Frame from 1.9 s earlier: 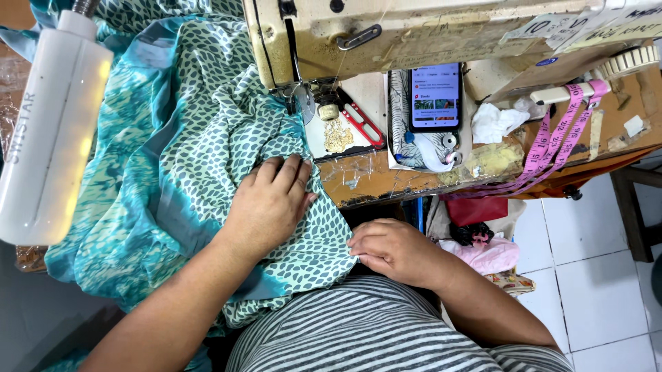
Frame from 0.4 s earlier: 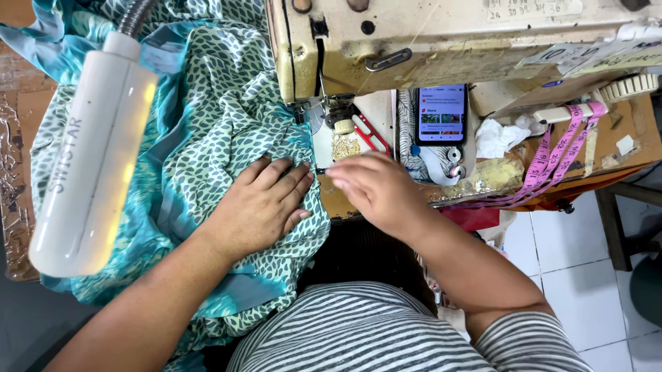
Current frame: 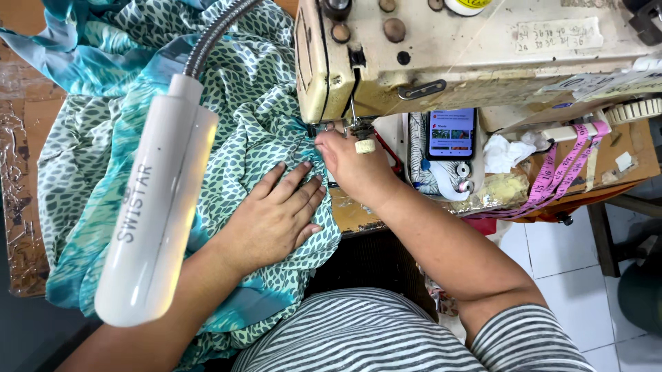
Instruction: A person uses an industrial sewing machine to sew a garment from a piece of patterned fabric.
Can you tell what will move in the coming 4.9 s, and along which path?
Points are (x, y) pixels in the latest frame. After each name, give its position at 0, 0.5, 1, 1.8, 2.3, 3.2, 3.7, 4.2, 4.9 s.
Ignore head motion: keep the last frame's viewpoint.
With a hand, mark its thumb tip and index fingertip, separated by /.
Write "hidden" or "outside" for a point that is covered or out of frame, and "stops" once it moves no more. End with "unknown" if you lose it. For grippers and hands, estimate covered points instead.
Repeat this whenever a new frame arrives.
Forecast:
teal patterned fabric garment: (217, 165) (229, 165) (227, 163) (231, 162) (232, 158) (233, 152) (222, 157) (222, 157) (231, 156)
left hand: (324, 226)/(325, 187) (322, 227)/(323, 189) (316, 226)/(319, 191) (317, 226)/(322, 189) (317, 222)/(321, 185) (319, 206)/(320, 169) (320, 205)/(316, 165) (318, 201)/(317, 163) (315, 178)/(318, 141)
right hand: (321, 146)/(314, 140) (322, 147)/(318, 141) (331, 161)/(322, 151) (332, 157)/(321, 147) (331, 157)/(318, 149) (336, 150)/(325, 136) (341, 165)/(331, 155) (339, 168)/(320, 152) (339, 149)/(323, 132)

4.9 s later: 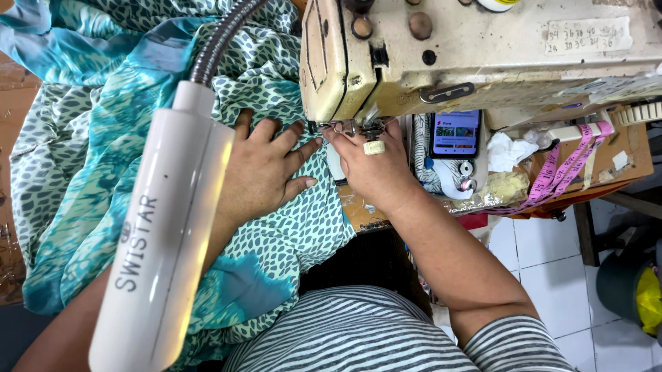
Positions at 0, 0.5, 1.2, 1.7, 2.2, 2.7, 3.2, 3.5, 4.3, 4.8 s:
teal patterned fabric garment: (228, 155) (214, 166) (210, 171) (214, 167) (213, 167) (219, 163) (229, 158) (231, 152) (227, 199) (200, 193)
left hand: (318, 180)/(320, 140) (313, 183)/(310, 153) (315, 197)/(315, 175) (329, 202)/(322, 167) (324, 205)/(322, 165) (325, 202)/(322, 163) (325, 193)/(322, 155) (320, 180)/(319, 144) (271, 193)/(253, 141) (320, 267)/(306, 231)
right hand: (342, 148)/(325, 130) (339, 181)/(327, 163) (329, 206)/(330, 177) (331, 206)/(331, 179) (324, 211)/(332, 180) (326, 208)/(330, 173) (324, 199)/(329, 166) (320, 189)/(328, 155) (354, 240)/(361, 218) (349, 236)/(353, 226)

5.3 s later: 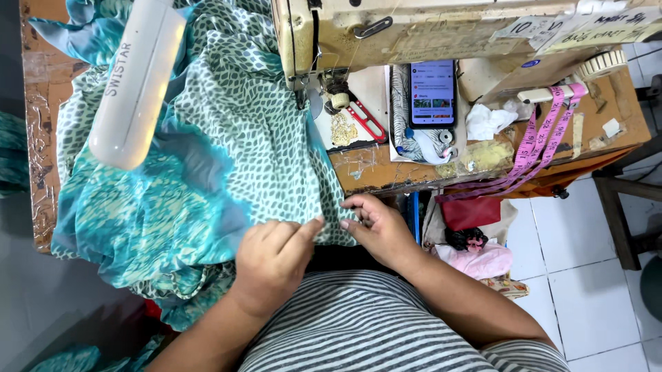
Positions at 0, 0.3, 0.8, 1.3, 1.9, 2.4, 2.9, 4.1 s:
teal patterned fabric garment: (202, 155) (198, 164) (195, 175) (193, 172) (189, 181) (167, 189) (225, 194) (231, 182)
left hand: (311, 235)/(317, 222) (336, 238)/(337, 228) (334, 242)/(341, 229) (256, 195)/(264, 190) (332, 235)/(333, 226) outside (275, 343)/(335, 326) (304, 319)/(342, 297)
right hand: (343, 220)/(342, 200) (345, 229)/(343, 201) (351, 228)/(341, 215) (352, 225)/(349, 203) (343, 231)/(333, 218) (378, 218)/(361, 209) (369, 223)/(350, 214) (362, 215)/(349, 209)

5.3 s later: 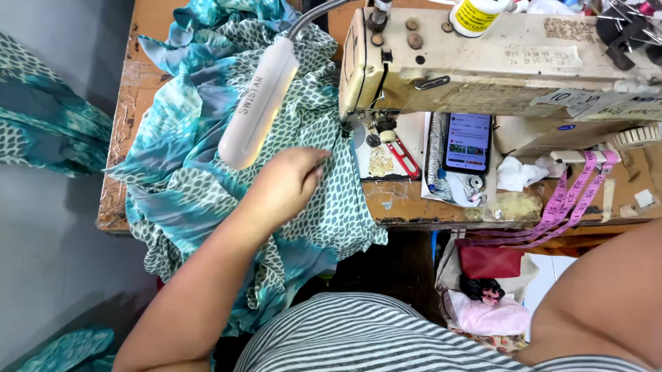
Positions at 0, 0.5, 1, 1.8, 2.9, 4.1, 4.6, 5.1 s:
teal patterned fabric garment: (243, 181) (257, 164) (224, 187) (200, 183) (217, 192) (246, 214) (270, 207) (272, 209)
red thread snips with black blades: (400, 155) (400, 155) (400, 155) (360, 189) (373, 171) hidden hidden hidden
left hand: (319, 171)/(329, 155) (329, 129)/(323, 121) (252, 134)/(236, 119) (293, 258)/(294, 246) (111, 209)/(97, 211) (51, 208)/(63, 209) unknown

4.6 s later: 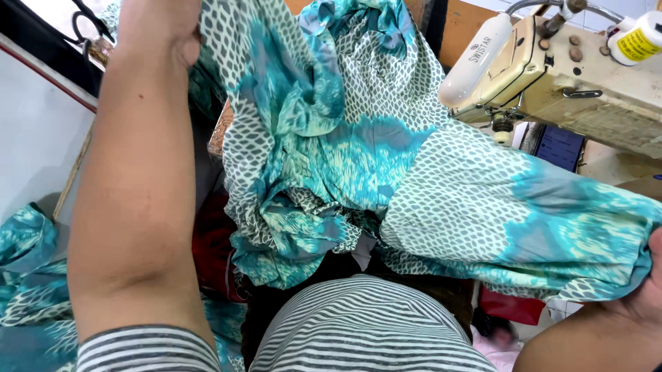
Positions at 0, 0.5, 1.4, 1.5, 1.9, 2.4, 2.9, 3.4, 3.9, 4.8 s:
teal patterned fabric garment: (362, 170) (360, 174) (364, 162) (352, 161) (334, 146) (316, 131) (337, 134) (332, 142) (301, 148) (323, 144)
red thread snips with black blades: hidden hidden (476, 173) (476, 173) (476, 173) (453, 170) (444, 216) (434, 267) (383, 238) (464, 179)
right hand: outside/(608, 187) (659, 228)/(614, 193) (611, 258)/(607, 254) (561, 249)/(563, 242) (427, 189)/(434, 192) (461, 169)/(452, 161) (417, 227)/(401, 214) (448, 273)/(414, 230) (379, 246)/(377, 227) (457, 179)/(447, 165)

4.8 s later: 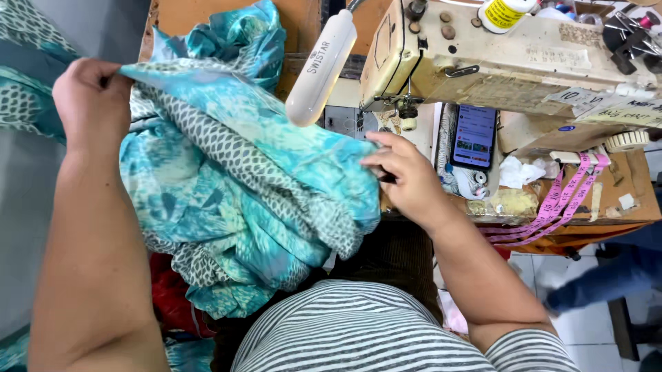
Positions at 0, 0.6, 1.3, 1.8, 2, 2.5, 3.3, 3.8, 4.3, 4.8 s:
teal patterned fabric garment: (238, 170) (235, 166) (224, 167) (235, 159) (234, 153) stops
red thread snips with black blades: (386, 177) (331, 214) (385, 187) (418, 166) (407, 165) (356, 172) (343, 168) stops
left hand: (115, 78)/(119, 78) (241, 161)/(251, 145) (313, 200)/(308, 195) (309, 159)/(318, 149) (308, 151)/(316, 143) (321, 157)/(306, 154) (319, 159)/(305, 155) stops
right hand: (381, 178)/(366, 167) (333, 218)/(324, 206) (362, 180)/(357, 177) (411, 154)/(404, 144) (401, 154)/(393, 147) (346, 180)/(349, 155) (335, 171)/(336, 152) stops

